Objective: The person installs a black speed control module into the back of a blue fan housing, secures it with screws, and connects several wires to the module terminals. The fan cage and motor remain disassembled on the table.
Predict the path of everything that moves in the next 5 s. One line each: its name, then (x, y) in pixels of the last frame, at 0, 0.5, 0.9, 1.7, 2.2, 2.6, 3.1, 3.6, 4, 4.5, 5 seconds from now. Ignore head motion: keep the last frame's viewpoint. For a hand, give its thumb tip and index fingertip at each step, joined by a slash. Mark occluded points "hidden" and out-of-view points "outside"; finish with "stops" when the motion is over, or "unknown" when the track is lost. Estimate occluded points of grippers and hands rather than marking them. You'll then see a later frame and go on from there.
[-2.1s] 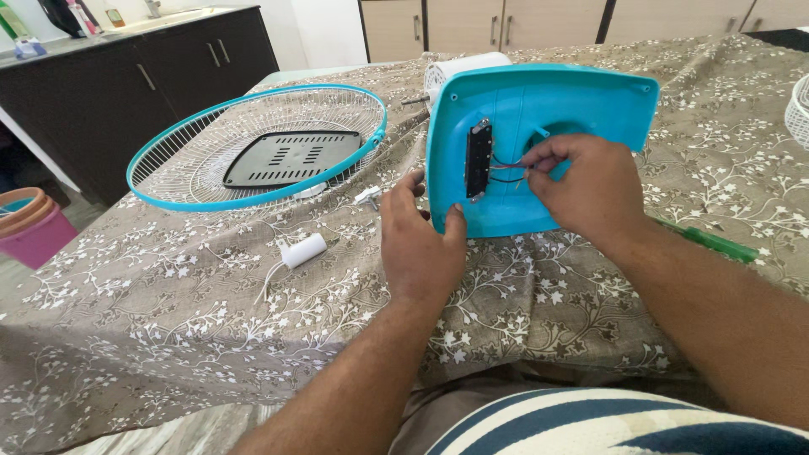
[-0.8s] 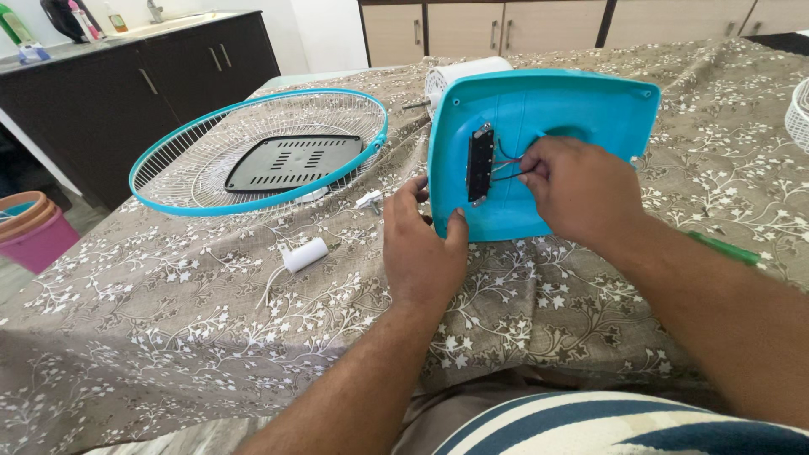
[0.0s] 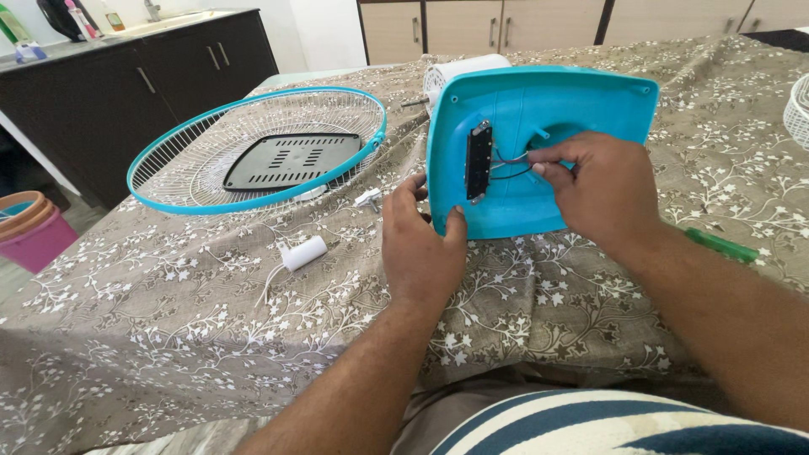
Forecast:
bundle of thin wires: (511, 163) (505, 164) (504, 163) (498, 168) (496, 170) (505, 168) (509, 168) (500, 167) (501, 166) (506, 163) (501, 170)
right hand: (533, 167)/(534, 154) (516, 161)/(512, 151) (513, 155)/(511, 146) (499, 163)/(524, 149) (504, 166)/(524, 143) (527, 150)/(541, 125) (540, 170)/(535, 166) (496, 169)/(499, 155) (502, 170)/(507, 158) (517, 138)/(523, 135) (506, 170)/(529, 141)

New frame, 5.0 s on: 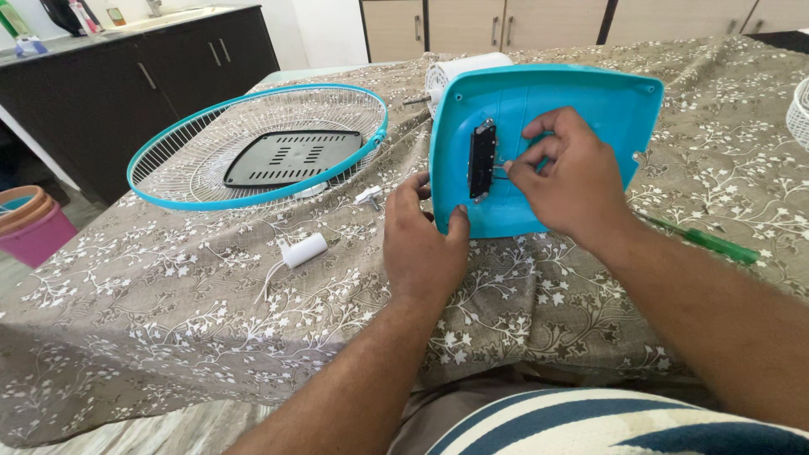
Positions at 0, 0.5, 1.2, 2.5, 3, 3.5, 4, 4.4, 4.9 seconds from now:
right hand: (509, 167)/(532, 138) (506, 169)/(529, 140) (506, 177)/(520, 162) (510, 160)/(538, 131) (506, 161)/(534, 134) (507, 163)/(532, 134) (506, 159)/(531, 134) (506, 160)/(531, 128) (504, 162)/(537, 133)

